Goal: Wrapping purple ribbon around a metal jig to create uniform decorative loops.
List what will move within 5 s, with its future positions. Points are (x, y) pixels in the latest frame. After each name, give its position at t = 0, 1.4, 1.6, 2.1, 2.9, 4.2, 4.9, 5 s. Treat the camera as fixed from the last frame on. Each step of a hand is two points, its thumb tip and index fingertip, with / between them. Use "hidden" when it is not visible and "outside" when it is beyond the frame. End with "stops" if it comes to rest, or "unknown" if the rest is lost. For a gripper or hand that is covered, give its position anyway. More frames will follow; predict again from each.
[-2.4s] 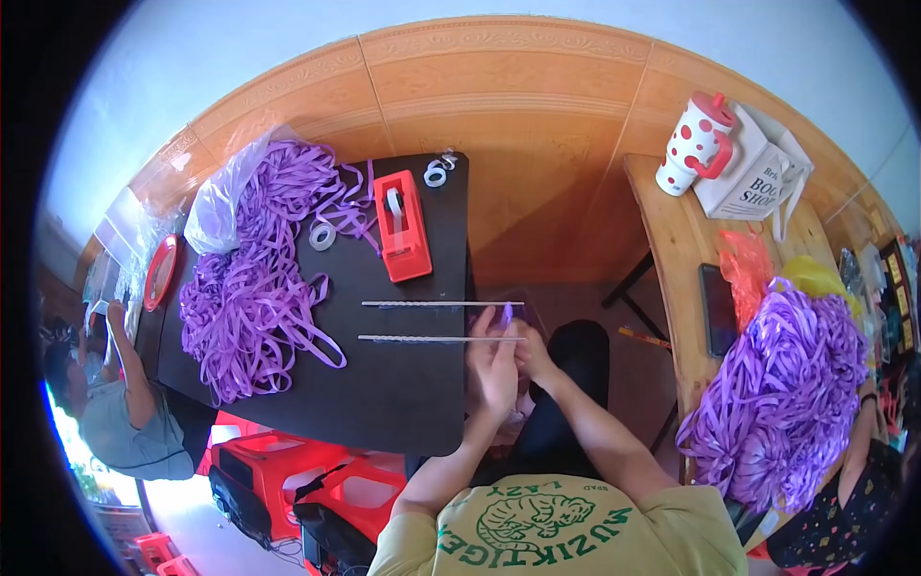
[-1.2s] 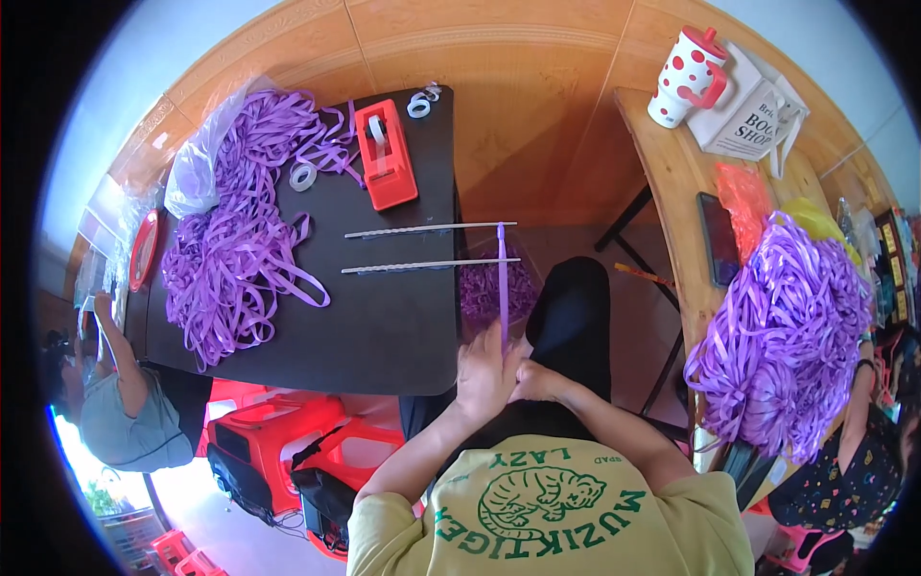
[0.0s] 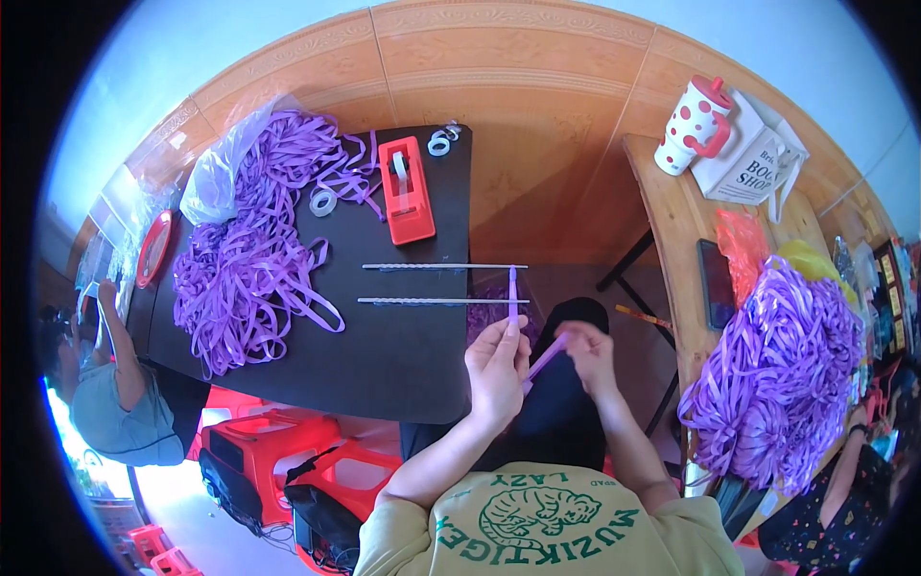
purple ribbon: (514, 310) (507, 253) (512, 277) (509, 291) (512, 313) (514, 271) (511, 288) (510, 287)
left hand: (512, 324)/(526, 320) (548, 370)/(554, 357) (513, 319)/(508, 299) (510, 307)/(517, 300) (512, 380)/(524, 379) (510, 307)/(506, 290) (512, 306)/(517, 294) (509, 308)/(515, 297)
right hand: (566, 338)/(562, 330) (507, 233)/(500, 235) (506, 259)/(498, 264) (513, 352)/(507, 354) (521, 350)/(513, 341) (507, 245)/(514, 254) (529, 313)/(522, 310) (530, 318)/(523, 312)

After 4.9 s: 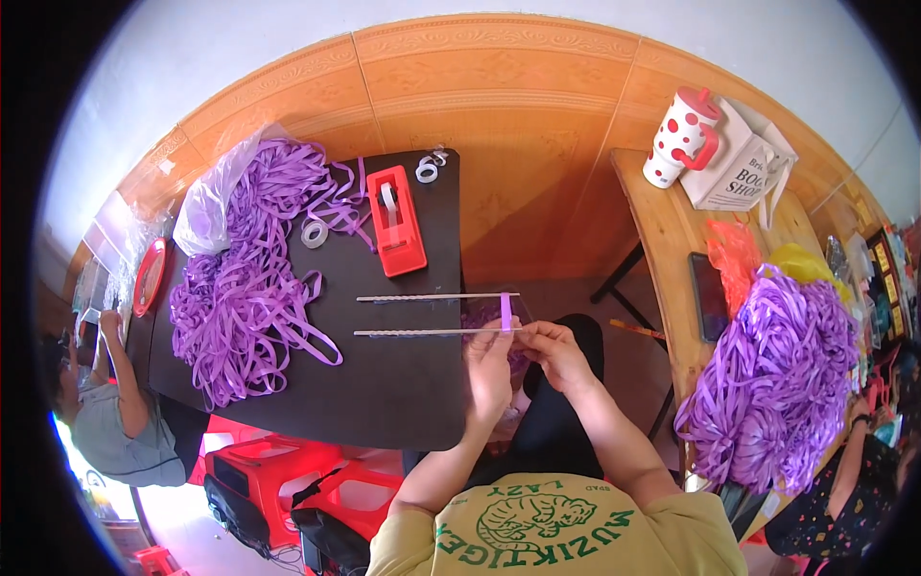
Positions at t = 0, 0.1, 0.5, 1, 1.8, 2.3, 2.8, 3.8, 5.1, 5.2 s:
purple ribbon: (505, 312) (505, 312) (503, 311) (505, 318) (506, 317) (509, 317) (515, 328) (510, 338) (503, 321) (503, 320)
left hand: (507, 331)/(512, 319) (504, 332)/(510, 321) (502, 334)/(508, 324) (489, 333)/(508, 325) (481, 326)/(515, 331) (478, 321)/(520, 325) (488, 320)/(521, 324) (493, 326)/(517, 325) (481, 315)/(491, 327) (481, 314)/(490, 326)
right hand: (524, 336)/(517, 333) (525, 341)/(519, 335) (505, 353)/(506, 343) (509, 349)/(503, 356) (509, 347)/(506, 356) (487, 257)/(484, 267) (402, 221)/(412, 232) (418, 257)/(428, 259) (508, 310)/(516, 316) (508, 309)/(515, 315)

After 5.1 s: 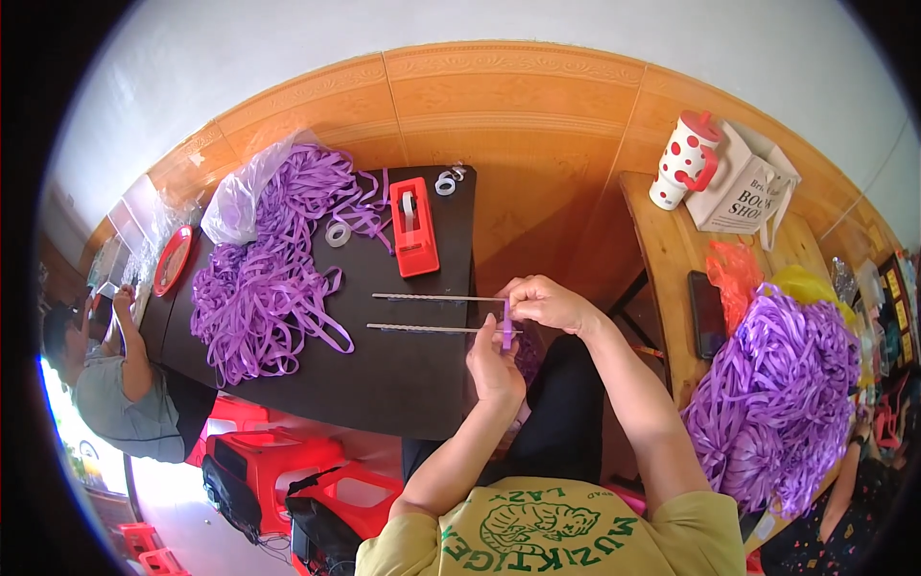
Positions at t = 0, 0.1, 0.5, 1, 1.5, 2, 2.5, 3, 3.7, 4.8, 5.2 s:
left hand: (486, 318)/(494, 330) (486, 317)/(493, 329) (499, 313)/(499, 313) (499, 314)/(502, 319) (498, 313)/(501, 320) (495, 317)/(499, 321) (497, 317)/(503, 322) (500, 317)/(507, 322) (507, 319)/(512, 318) (513, 326)/(512, 319) (508, 328)/(509, 320)
right hand: (512, 316)/(519, 322) (512, 315)/(518, 321) (513, 314)/(517, 320) (522, 300)/(521, 316) (530, 316)/(524, 320) (520, 318)/(516, 321) (517, 320)/(513, 322) (506, 320)/(489, 315) (497, 300)/(488, 304) (500, 317)/(504, 317) (513, 315)/(509, 318)

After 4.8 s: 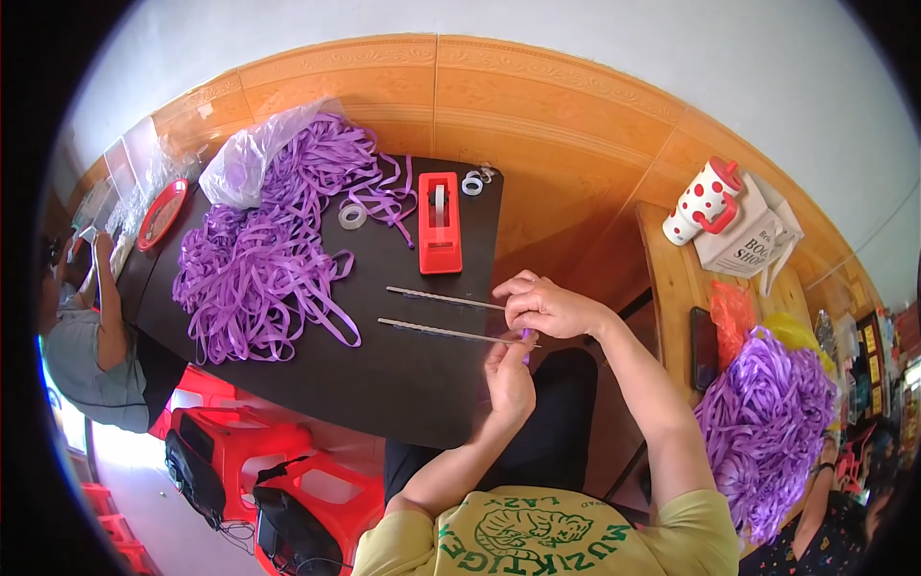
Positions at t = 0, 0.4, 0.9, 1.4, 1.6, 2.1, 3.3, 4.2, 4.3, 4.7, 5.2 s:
purple ribbon: (525, 343) (523, 344) (525, 336) (524, 337) (523, 333) (525, 341) (571, 337) hidden hidden hidden hidden
purple ribbon: (341, 324) (341, 324) (341, 324) (341, 324) (341, 324) (341, 324) (341, 324) (394, 343) (425, 364) (451, 394) (444, 382)
left hand: (527, 338)/(527, 331) (522, 339)/(523, 331) (520, 340)/(523, 337) (518, 343)/(519, 339) (517, 344)/(519, 341) (538, 393)/(545, 389) (512, 487)/(523, 485) (457, 398)/(461, 387) (491, 414)/(496, 405) (389, 335)/(393, 298) (264, 239)/(264, 244)
right hand: (517, 327)/(519, 328) (530, 327)/(526, 330) (537, 332)/(535, 332) (522, 331)/(511, 314) (540, 322)/(526, 309) (540, 314)/(528, 304) (573, 318)/(579, 308) (526, 402)/(521, 366) (497, 418)/(477, 377) (518, 422)/(507, 415) (578, 449)/(567, 439)

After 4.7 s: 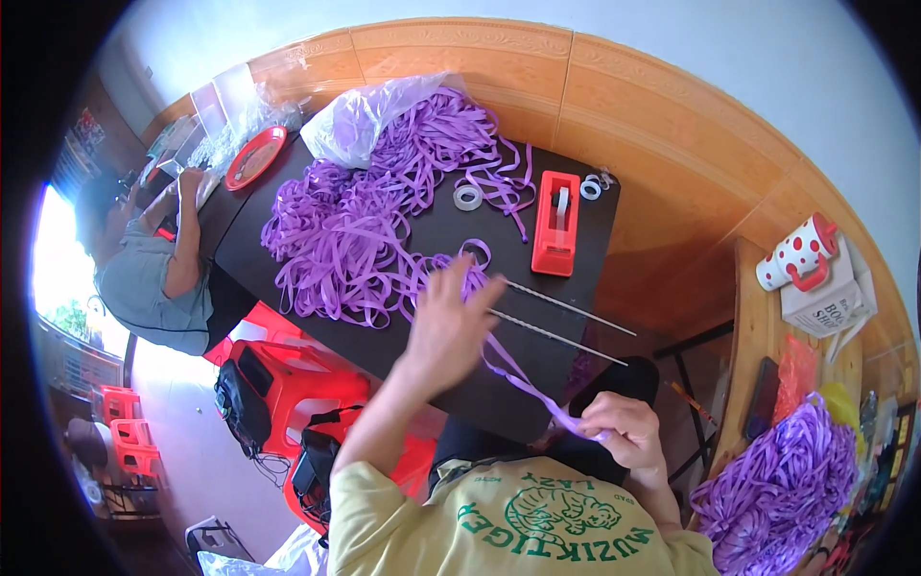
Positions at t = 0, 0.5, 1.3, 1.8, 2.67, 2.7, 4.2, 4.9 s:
purple ribbon: (535, 395) (537, 386) (606, 405) (638, 387) (670, 366) (670, 369) (641, 351) (640, 413)
purple ribbon: hidden (409, 269) (504, 359) (460, 309) (501, 299) (494, 301) (421, 286) (437, 280)
left hand: (488, 327)/(500, 293) (369, 207)/(368, 212) (487, 343)/(490, 323) (405, 274)/(408, 275) (403, 265)/(407, 263) (395, 261)/(399, 259) (356, 236)/(356, 221) (628, 411)/(635, 404)
right hand: (590, 434)/(582, 426) (638, 472)/(632, 462) (663, 440)/(662, 431) (739, 425)/(725, 420) (756, 390)/(751, 389) (756, 391)/(750, 390) (737, 379)/(730, 365) (658, 414)/(650, 403)

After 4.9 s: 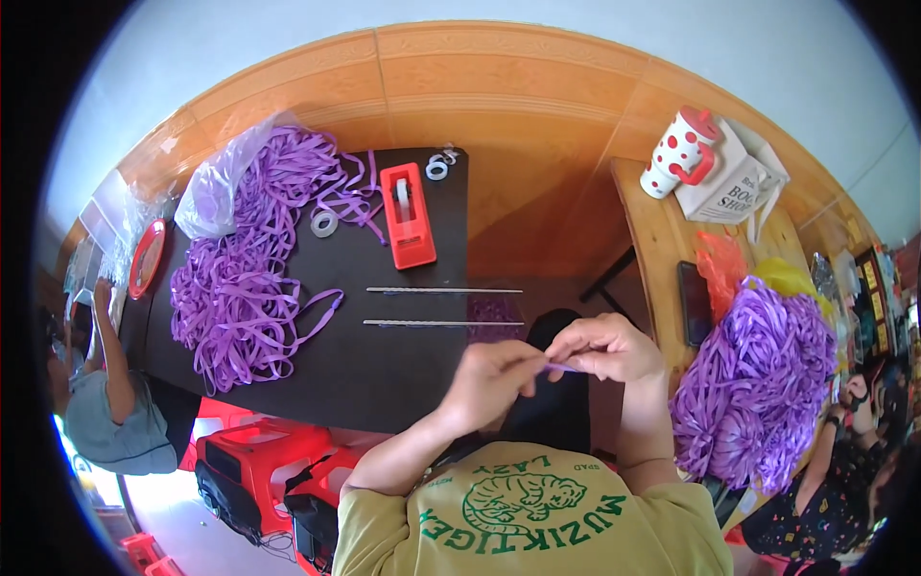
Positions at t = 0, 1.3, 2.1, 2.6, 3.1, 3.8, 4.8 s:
purple ribbon: (558, 366) (563, 362) (549, 339) (519, 304) (505, 309) (495, 315) (494, 322)
left hand: (538, 370)/(545, 360) (553, 377)/(558, 369) (544, 359)/(549, 355) (526, 333)/(524, 324) (508, 326)/(506, 318) (503, 340)/(500, 335) (496, 379)/(490, 370)
right hand: (572, 362)/(557, 355) (571, 367)/(567, 358) (564, 327)/(559, 320) (527, 284)/(520, 276) (503, 322)/(503, 315) (493, 354)/(495, 350) (498, 374)/(496, 368)

